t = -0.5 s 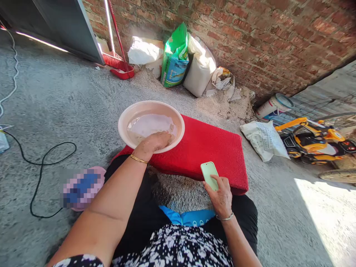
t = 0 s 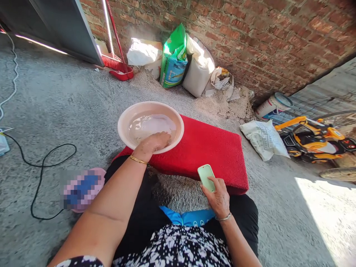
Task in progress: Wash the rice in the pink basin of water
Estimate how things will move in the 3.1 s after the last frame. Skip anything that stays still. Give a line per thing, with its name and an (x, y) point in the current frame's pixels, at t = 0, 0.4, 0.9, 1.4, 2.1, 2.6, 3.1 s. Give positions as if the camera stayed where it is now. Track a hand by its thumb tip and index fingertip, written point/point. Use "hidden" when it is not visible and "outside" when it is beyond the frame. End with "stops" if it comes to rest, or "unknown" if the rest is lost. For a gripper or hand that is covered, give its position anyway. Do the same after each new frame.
light green scrub brush: (207, 178) (209, 176) (195, 164) (187, 160) (189, 153) (211, 155) (209, 151)
right hand: (203, 184)/(207, 178) (204, 180)/(209, 175) (193, 170)/(196, 164) (185, 167)/(188, 160) (186, 158)/(189, 152) (206, 158)/(211, 155) (204, 155)/(208, 151)

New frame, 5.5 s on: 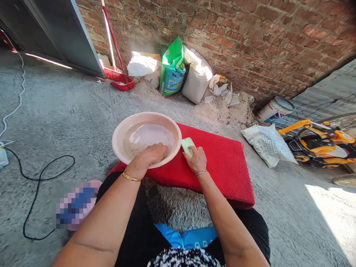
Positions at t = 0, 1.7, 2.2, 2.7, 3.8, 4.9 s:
light green scrub brush: (189, 147) (184, 145) (239, 151) (196, 134) hidden (248, 145)
right hand: (186, 153)/(189, 148) (180, 152)/(183, 147) (233, 152)/(238, 153) (193, 139)/(198, 137) unknown

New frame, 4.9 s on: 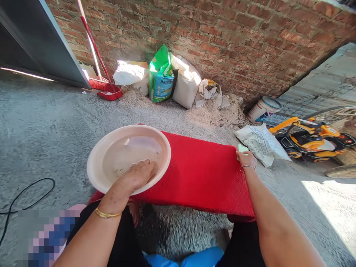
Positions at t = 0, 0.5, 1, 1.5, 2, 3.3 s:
light green scrub brush: (243, 150) (186, 148) (193, 151) (237, 161) (183, 157) (189, 145)
right hand: (238, 151)/(242, 153) (182, 153)/(186, 151) (190, 157)/(194, 152) (231, 164)/(236, 163) (182, 166)/(185, 160) (186, 151)/(189, 148)

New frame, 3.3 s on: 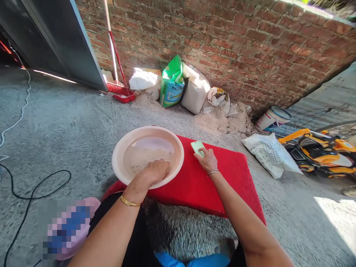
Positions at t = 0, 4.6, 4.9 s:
light green scrub brush: (199, 148) (255, 192) (254, 192)
right hand: (195, 154)/(198, 151) (249, 194)/(253, 194) (249, 194)/(253, 194)

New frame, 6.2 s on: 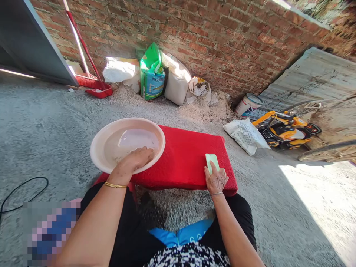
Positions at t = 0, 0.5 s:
light green scrub brush: (212, 163) (190, 164)
right hand: (207, 167)/(212, 162) (186, 170)/(189, 162)

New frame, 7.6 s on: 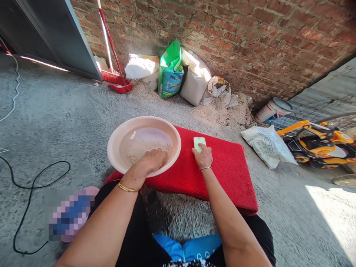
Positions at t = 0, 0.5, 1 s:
light green scrub brush: (200, 145) (226, 153) (232, 151)
right hand: (194, 149)/(199, 145) (219, 156)/(224, 154) (223, 152)/(230, 152)

